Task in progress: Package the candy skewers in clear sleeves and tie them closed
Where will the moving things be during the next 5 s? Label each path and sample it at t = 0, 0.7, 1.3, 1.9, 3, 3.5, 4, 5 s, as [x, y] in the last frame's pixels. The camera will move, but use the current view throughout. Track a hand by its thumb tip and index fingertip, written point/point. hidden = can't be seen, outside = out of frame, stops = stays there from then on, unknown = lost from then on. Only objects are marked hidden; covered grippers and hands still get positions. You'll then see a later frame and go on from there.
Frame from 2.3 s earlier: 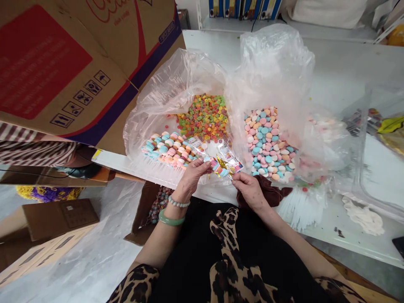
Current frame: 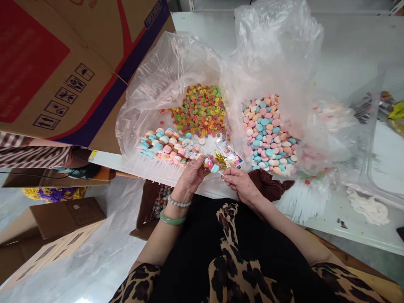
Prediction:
left hand: [203, 154]/[209, 156] [184, 146]/[192, 150] [204, 154]/[212, 158] [208, 154]/[210, 157] [205, 154]/[210, 154] [214, 158]/[210, 153] [215, 158]/[211, 154] [213, 164]/[218, 165]
right hand: [223, 177]/[224, 178] [225, 176]/[225, 179] [223, 182]/[225, 181] [226, 177]/[224, 181] [220, 183]/[222, 183] [221, 174]/[221, 178] [225, 177]/[224, 179] [218, 174]/[217, 173]

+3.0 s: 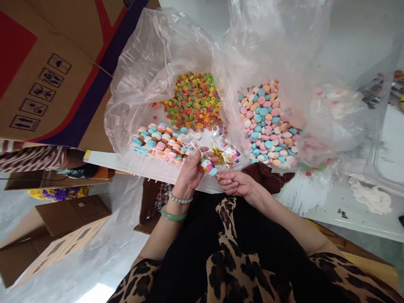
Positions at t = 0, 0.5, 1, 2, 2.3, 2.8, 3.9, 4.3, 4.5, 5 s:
pastel candy skewer: [206, 164] [208, 160] [207, 157] [204, 165] [204, 167] [198, 164] [189, 155] [185, 153] [196, 153] [206, 153]
clear printed sleeve: [196, 152] [198, 151] [200, 151] [195, 157] [196, 158] [196, 162] [189, 151] [186, 149] [197, 150] [208, 150]
gold twist tie: hidden hidden hidden hidden hidden hidden hidden [219, 149] [213, 150] [201, 159]
left hand: [200, 150]/[205, 149] [210, 154]/[205, 149] [211, 154]/[207, 150] [209, 160]/[215, 160] [212, 170]/[217, 170] [209, 159]/[216, 160] [189, 165]/[189, 174] [188, 162]/[189, 169] [199, 159]/[197, 168] [207, 160]/[204, 168]
right hand: [218, 179]/[220, 179] [218, 170]/[219, 174] [222, 172]/[221, 175] [215, 170]/[213, 169] [207, 175]/[210, 176] [207, 170]/[204, 173] [221, 143]/[219, 145] [219, 142]/[217, 145] [217, 151]/[212, 151] [209, 160]/[209, 164]

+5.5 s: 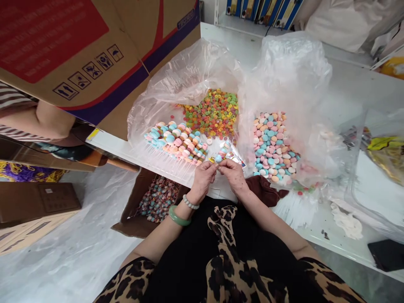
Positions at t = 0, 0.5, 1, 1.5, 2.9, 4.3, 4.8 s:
pastel candy skewer: [220, 156] [234, 179] [229, 130] [215, 178] hidden hidden hidden
clear printed sleeve: [222, 153] [235, 179] [230, 127] [215, 178] hidden hidden hidden
gold twist tie: [213, 161] [216, 176] [222, 145] [213, 176] hidden hidden hidden
clear printed sleeve: hidden hidden hidden hidden [234, 157] [169, 176] [175, 175]
left hand: [219, 163]/[213, 171] [219, 174]/[215, 179] [223, 145]/[225, 144] [212, 189]/[211, 185] [228, 190]/[227, 195] [174, 177]/[172, 177] [179, 174]/[178, 171]
right hand: [219, 167]/[220, 170] [217, 180]/[216, 180] [225, 139]/[223, 150] [209, 176]/[211, 181] [245, 166]/[245, 165] [192, 171]/[192, 172] [196, 171]/[202, 172]

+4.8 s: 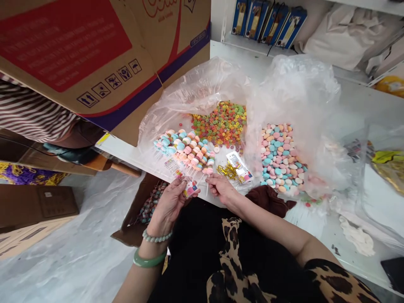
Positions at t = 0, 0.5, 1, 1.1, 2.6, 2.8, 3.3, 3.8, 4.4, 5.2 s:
clear printed sleeve: [185, 183] [213, 167] [210, 173] [201, 172] [202, 187] [203, 181] [204, 164] [207, 157] [212, 157] [210, 160]
pastel candy skewer: [210, 164] [237, 164] [234, 163] [237, 165] [221, 157] [232, 157] [237, 171] [235, 168] [231, 174] [229, 174]
left hand: [189, 182]/[187, 179] [219, 167]/[219, 166] [218, 168]/[214, 171] [207, 166]/[205, 168] [204, 182]/[206, 184] [206, 180]/[206, 179] [211, 161]/[209, 165] [212, 158]/[214, 162] [220, 160]/[219, 166] [220, 163]/[218, 165]
right hand: [204, 180]/[210, 181] [234, 180]/[232, 181] [234, 178]/[234, 182] [245, 173]/[243, 176] [232, 160]/[231, 162] [244, 160]/[244, 163] [251, 184]/[249, 183] [248, 183]/[245, 183] [246, 186]/[241, 185] [244, 187]/[240, 187]

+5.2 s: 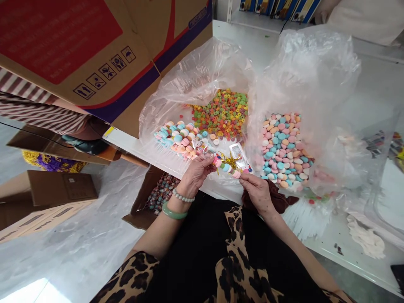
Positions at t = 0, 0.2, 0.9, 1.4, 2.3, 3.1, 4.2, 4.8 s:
clear printed sleeve: [206, 152] [205, 153] [200, 154] [198, 154] [200, 156] [202, 153] [204, 153] [209, 153]
left hand: [216, 156]/[215, 158] [214, 155]/[214, 157] [211, 155]/[208, 156] [210, 156]/[207, 156] [216, 159]/[214, 162] [210, 153]/[212, 158] [208, 151]/[210, 155] [214, 154]/[217, 160]

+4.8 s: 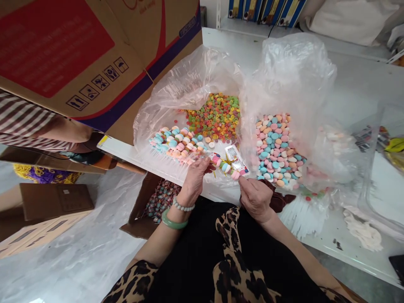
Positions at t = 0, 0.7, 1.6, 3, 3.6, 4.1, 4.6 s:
pastel candy skewer: [227, 168] [225, 167] [221, 166] [220, 165] [218, 164] stops
left hand: [209, 157]/[213, 162] [215, 160]/[217, 164] [219, 160]/[220, 155] [219, 159]/[220, 161] [220, 161]/[218, 160] [215, 157]/[214, 158] [220, 161]/[220, 164]
right hand: [242, 183]/[236, 181] [238, 182]/[233, 180] [230, 182]/[230, 182] [228, 178]/[229, 179] [225, 178]/[227, 179] [228, 172]/[227, 176] [231, 174]/[226, 174]

